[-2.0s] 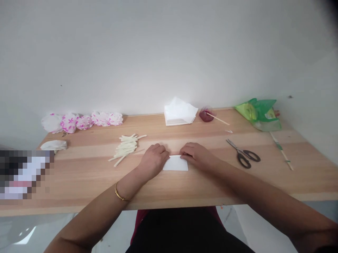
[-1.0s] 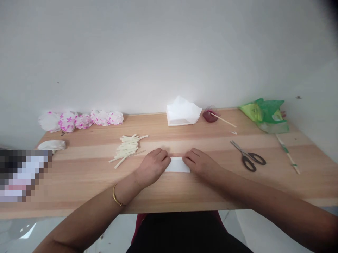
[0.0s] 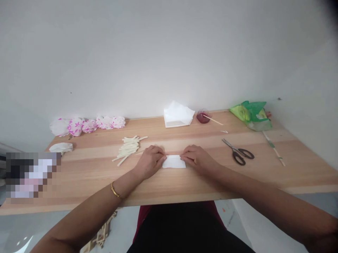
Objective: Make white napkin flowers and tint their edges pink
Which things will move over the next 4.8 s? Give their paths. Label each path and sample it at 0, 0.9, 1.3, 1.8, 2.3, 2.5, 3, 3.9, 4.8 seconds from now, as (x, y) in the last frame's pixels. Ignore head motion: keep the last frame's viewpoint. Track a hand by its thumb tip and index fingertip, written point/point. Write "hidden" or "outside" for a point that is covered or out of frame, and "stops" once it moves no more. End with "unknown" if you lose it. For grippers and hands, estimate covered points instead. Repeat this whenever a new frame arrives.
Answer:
folded white napkin: (174, 162) (174, 163) (174, 161) (175, 154) stops

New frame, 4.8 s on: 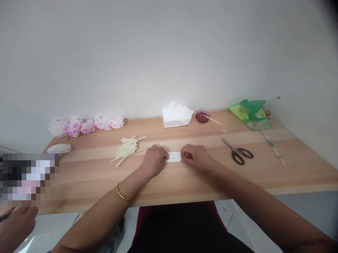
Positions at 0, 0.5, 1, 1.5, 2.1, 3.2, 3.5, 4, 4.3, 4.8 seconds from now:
folded white napkin: (174, 157) (174, 158) (174, 168) (178, 183) (179, 174) (176, 163) (175, 163) (176, 163) stops
left hand: (163, 158)/(168, 161) (168, 166)/(167, 168) (168, 176)/(172, 174) (183, 213)/(173, 191) (172, 173)/(172, 176) (168, 159)/(167, 162) (167, 159)/(167, 160) (167, 160)/(167, 161) (167, 161)/(165, 165) (170, 166)/(175, 163)
right hand: (184, 159)/(183, 158) (184, 159)/(180, 162) (187, 174)/(181, 175) (186, 210)/(184, 191) (186, 169)/(188, 172) (181, 158)/(182, 159) (181, 158)/(182, 160) (183, 158)/(183, 161) (186, 160)/(182, 162) (189, 164)/(181, 163)

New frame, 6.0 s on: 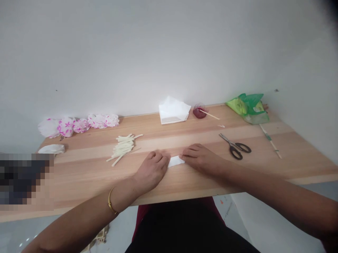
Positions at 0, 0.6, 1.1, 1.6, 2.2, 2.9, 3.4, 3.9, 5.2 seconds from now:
folded white napkin: (176, 161) (177, 160) (175, 161) (174, 160) (175, 154) (173, 157) stops
left hand: (165, 166)/(170, 160) (165, 169)/(168, 163) (162, 167)/(169, 159) (174, 162)/(174, 156) (169, 156)/(169, 157) (166, 161)/(167, 160) (163, 159)/(164, 161) (163, 157)/(162, 161) (161, 158)/(165, 157)
right hand: (186, 161)/(179, 160) (176, 154)/(179, 154) (181, 155)/(181, 157) (183, 156)/(183, 159) (182, 155)/(182, 158) (180, 159)/(181, 161) (181, 157)/(183, 160) stops

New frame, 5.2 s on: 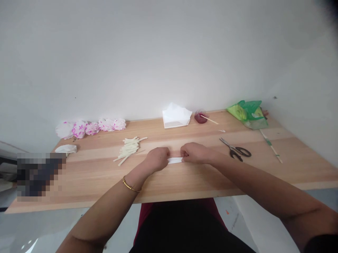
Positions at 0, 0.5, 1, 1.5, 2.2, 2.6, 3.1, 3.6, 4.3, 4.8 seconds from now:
left hand: (164, 159)/(168, 159) (169, 162)/(171, 163) (168, 163)/(170, 166) (167, 164)/(168, 167) (167, 162)/(167, 167) (167, 162)/(166, 165) (166, 164)/(178, 159) (168, 166)/(178, 162) (166, 169)/(175, 163) (168, 170)/(175, 163)
right hand: (185, 160)/(185, 159) (186, 160)/(181, 160) (184, 162)/(184, 166) (184, 163)/(183, 166) (184, 161)/(185, 165) (185, 161)/(185, 164) (184, 160)/(184, 161) (182, 161)/(184, 160) (189, 161)/(188, 160) (177, 161)/(178, 161)

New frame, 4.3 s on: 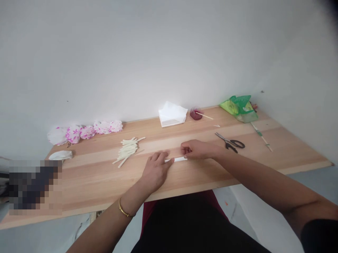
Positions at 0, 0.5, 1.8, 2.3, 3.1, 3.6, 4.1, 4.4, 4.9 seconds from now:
folded white napkin: (177, 160) (175, 160) (168, 117) (164, 110) (163, 128) (165, 128) (164, 129) (168, 135) (166, 125)
left hand: (167, 167)/(175, 160) (169, 168)/(175, 161) (171, 120)/(172, 119) (166, 112)/(167, 116) (165, 127)/(165, 130) (167, 125)/(167, 128) (165, 127)/(168, 129) (169, 133)/(170, 138) (167, 127)/(168, 127)
right hand: (188, 157)/(187, 157) (176, 158)/(177, 158) (173, 118)/(176, 116) (168, 116)/(166, 112) (164, 114)/(166, 122) (165, 124)/(169, 127) (168, 125)/(165, 128) (172, 133)/(169, 135) (166, 124)/(167, 125)

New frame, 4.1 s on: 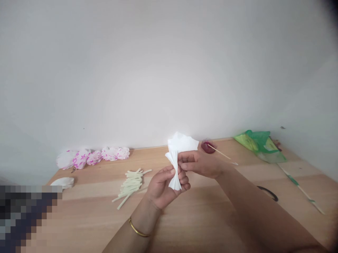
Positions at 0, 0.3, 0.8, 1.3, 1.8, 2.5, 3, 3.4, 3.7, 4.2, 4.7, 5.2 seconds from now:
folded white napkin: (176, 171) (180, 181) (177, 166) (177, 167) (207, 221) (213, 235) (212, 229) (205, 218) (177, 180) (184, 153) (187, 159) (189, 159)
pale yellow twist tie: (147, 171) (147, 171) (147, 171) (147, 171) (147, 171) (147, 171) (146, 171) (142, 170) (161, 161) (183, 165) stops
left hand: (177, 170)/(179, 172) (182, 182)/(183, 186) (179, 169)/(180, 167) (174, 170)/(176, 175) (197, 228)/(205, 227) (203, 240)/(207, 237) (202, 237)/(205, 234) (197, 228)/(200, 223) (174, 188)/(177, 189) (177, 164)/(180, 166) (181, 169)/(183, 171) (182, 169)/(185, 166)
right hand: (180, 168)/(177, 168) (185, 180)/(181, 179) (178, 164)/(179, 165) (178, 167)/(178, 166) (164, 175)/(163, 176) (150, 189)/(152, 190) (147, 174)/(147, 173) (148, 171)/(146, 173) (166, 165)/(164, 167) (190, 173)/(193, 177) (187, 169)/(188, 175) (186, 168)/(191, 175)

